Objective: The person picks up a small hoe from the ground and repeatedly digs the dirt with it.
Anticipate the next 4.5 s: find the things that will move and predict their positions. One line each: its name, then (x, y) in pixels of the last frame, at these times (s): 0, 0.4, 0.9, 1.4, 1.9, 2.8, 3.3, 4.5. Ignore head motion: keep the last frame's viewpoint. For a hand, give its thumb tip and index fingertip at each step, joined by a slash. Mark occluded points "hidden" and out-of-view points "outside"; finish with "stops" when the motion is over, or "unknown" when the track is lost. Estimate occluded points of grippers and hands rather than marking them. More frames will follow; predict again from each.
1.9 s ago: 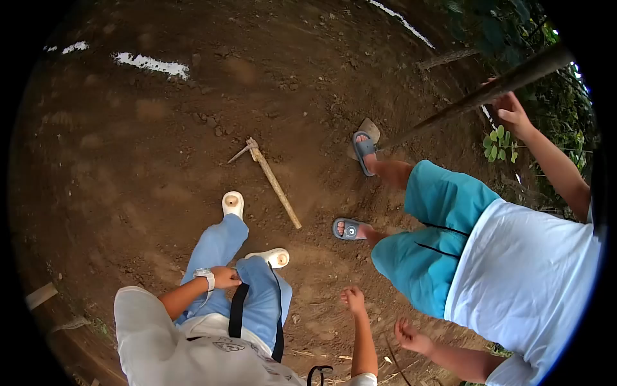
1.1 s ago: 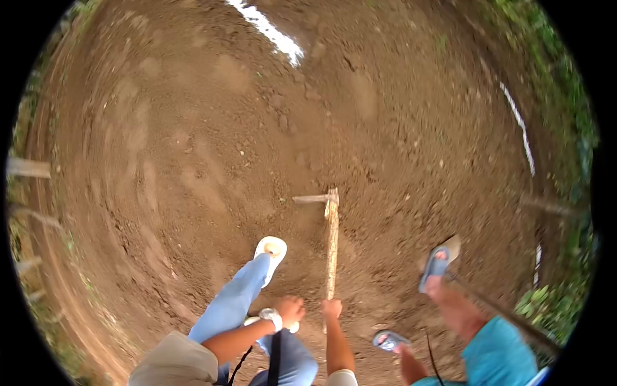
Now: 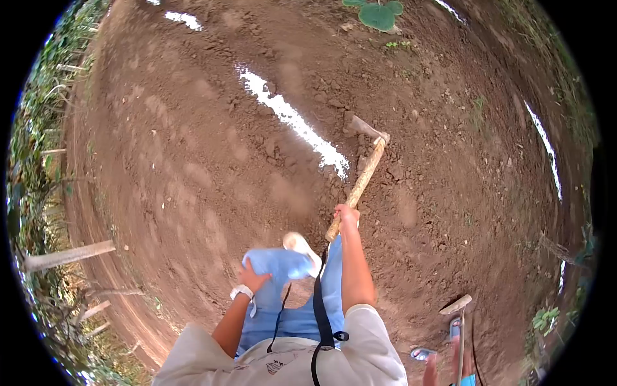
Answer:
small hoe with wooden handle: (364, 178) (343, 119) (317, 140) (286, 180) (336, 169) (324, 192) (347, 155) (295, 179)
left hand: (272, 275)/(247, 259) (240, 197)/(231, 176) (226, 189)/(219, 175) (215, 201)/(212, 187) (217, 206)/(216, 189) (222, 184)/(224, 166) (221, 178)/(222, 162) (217, 191)/(219, 177)
right hand: (337, 206)/(339, 208) (329, 154)/(329, 156) (307, 180)/(306, 184) (268, 214)/(267, 217) (317, 192)/(316, 196) (289, 205)/(287, 207) (328, 173)/(328, 178) (251, 212)/(253, 218)

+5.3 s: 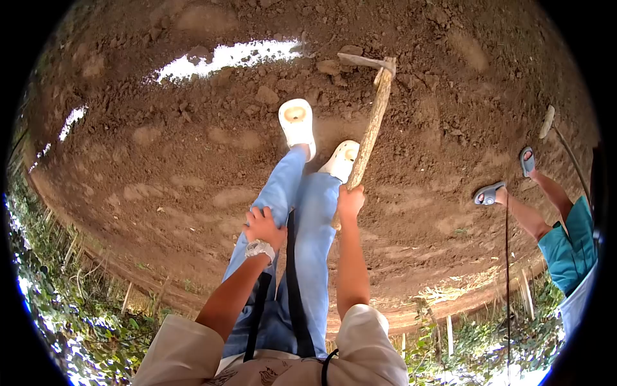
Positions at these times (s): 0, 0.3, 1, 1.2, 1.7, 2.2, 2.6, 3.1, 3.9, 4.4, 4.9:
small hoe with wooden handle: (372, 130) (382, 141) (372, 116) (326, 42) (281, 55) (280, 113) (226, 37) (235, 70) (194, 37) (209, 104) (208, 159)
left hand: (283, 227)/(266, 212) (282, 232)/(267, 217) (337, 172)/(330, 171) (324, 96)/(302, 62) (285, 96)/(273, 71) (281, 161)/(267, 133) (234, 73)/(215, 48) (240, 110)/(226, 82) (199, 64)/(190, 45) (210, 141)/(201, 117) (211, 214)/(197, 184)
right hand: (342, 186)/(353, 191) (342, 198)/(349, 199) (331, 192)/(337, 187) (291, 117)/(300, 109) (258, 124)/(254, 128) (254, 196)/(257, 191) (210, 109)/(212, 106) (213, 141)/(217, 141) (180, 89)/(174, 92) (190, 166)/(191, 165) (195, 243)/(197, 240)

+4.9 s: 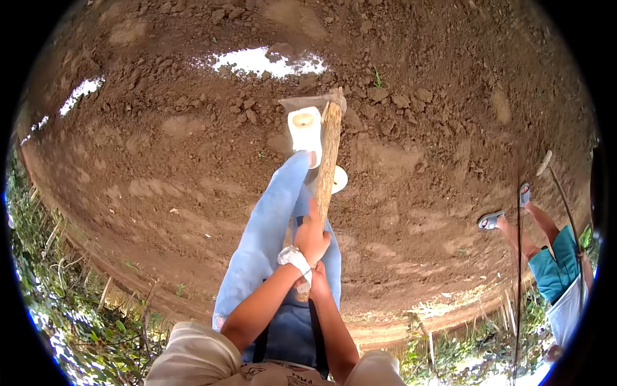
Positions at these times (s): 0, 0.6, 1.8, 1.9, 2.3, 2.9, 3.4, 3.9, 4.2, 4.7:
small hoe with wooden handle: (326, 176) (304, 190) (306, 192) (304, 193) (310, 191) (322, 170) (318, 142) (282, 100) (246, 62) (243, 107)
left hand: (324, 233)/(308, 200) (286, 237)/(281, 214) (286, 234)/(285, 209) (285, 234)/(284, 210) (293, 230)/(290, 207) (310, 208)/(305, 183) (311, 175)/(303, 147) (281, 131)/(269, 101) (251, 87)/(239, 64) (241, 144)/(231, 118)
right hand: (302, 264)/(301, 260) (269, 249)/(275, 244) (267, 243)/(274, 236) (267, 242)/(271, 238) (275, 242)/(276, 240) (291, 221)/(293, 220) (289, 191)/(292, 188) (261, 151)/(261, 150) (231, 107)/(228, 108) (223, 165)/(229, 161)

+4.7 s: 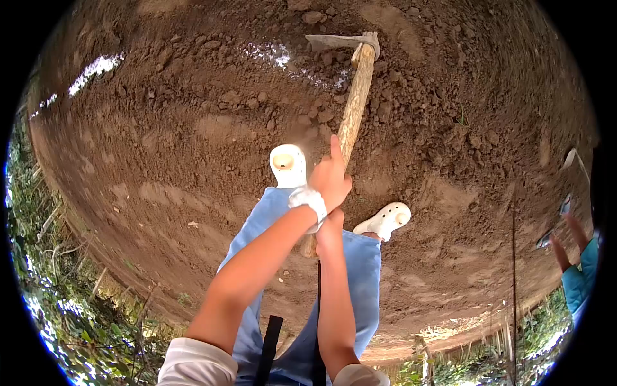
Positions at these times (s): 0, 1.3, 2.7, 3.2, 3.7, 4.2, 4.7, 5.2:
small hoe with wooden handle: (350, 125) (393, 79) (346, 197) (352, 158) (347, 156) (354, 142) (358, 135) (302, 13)
left hand: (342, 176)/(330, 137) (383, 110)/(376, 75) (335, 245)/(327, 208) (341, 204)/(335, 165) (329, 208)/(324, 169) (341, 183)/(339, 142) (332, 205)/(327, 150) (294, 52)/(284, 23)
right hand: (314, 202)/(316, 194) (344, 131)/(346, 130) (305, 270)/(306, 267) (312, 227)/(314, 222) (304, 228)/(308, 223) (310, 209)/(312, 203) (285, 225)/(296, 212) (259, 73)/(270, 77)

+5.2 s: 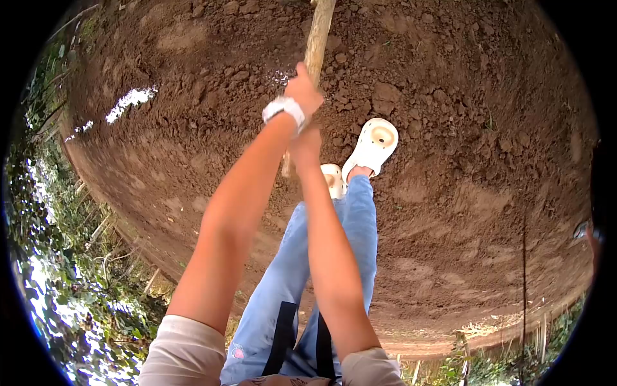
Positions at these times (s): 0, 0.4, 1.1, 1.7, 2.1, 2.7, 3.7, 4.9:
small hoe with wooden handle: (314, 56) (312, 140) (235, 69) (232, 79) (233, 70) (257, 124) (69, 122) (126, 100)
left hand: (315, 96)/(300, 66) (309, 194)/(294, 158) (250, 100)/(233, 77) (253, 107)/(230, 88) (253, 85)/(228, 75) (271, 187)/(245, 161) (76, 152)/(79, 146) (126, 138)/(130, 135)
right hand: (287, 126)/(298, 125) (274, 220)/(287, 214) (229, 134)/(231, 133) (236, 143)/(246, 141) (251, 121)/(255, 121) (276, 231)/(290, 220) (67, 139)/(83, 120) (130, 95)/(133, 89)

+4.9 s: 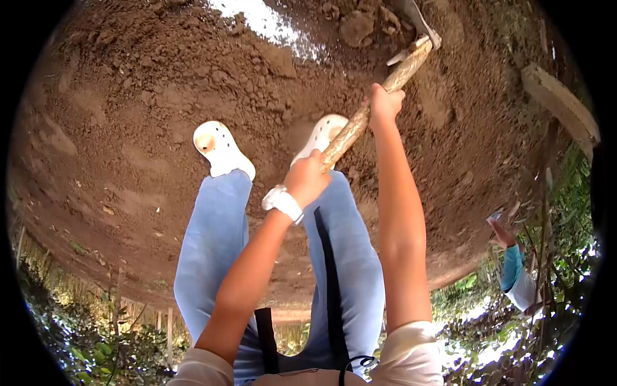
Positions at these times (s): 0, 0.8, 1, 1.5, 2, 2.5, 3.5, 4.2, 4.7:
small hoe with wooden handle: (378, 100) (379, 70) (335, 55) (306, 45) (237, 91) (305, 9) (167, 21) (221, 57) (168, 13)
left hand: (325, 174)/(317, 161) (326, 164)/(313, 149) (297, 162)/(287, 151) (227, 211)/(221, 184) (194, 214)/(194, 203) (247, 141)/(244, 130) (115, 151)/(115, 142) (157, 169)/(159, 156) (88, 191)/(91, 170)
right hand: (374, 86)/(388, 89) (367, 63)/(394, 58) (321, 67)/(362, 54) (268, 62)/(342, 45) (218, 120)/(240, 112) (280, 32)/(315, 32) (143, 50)/(162, 45) (203, 74)/(230, 73) (123, 66)/(174, 47)

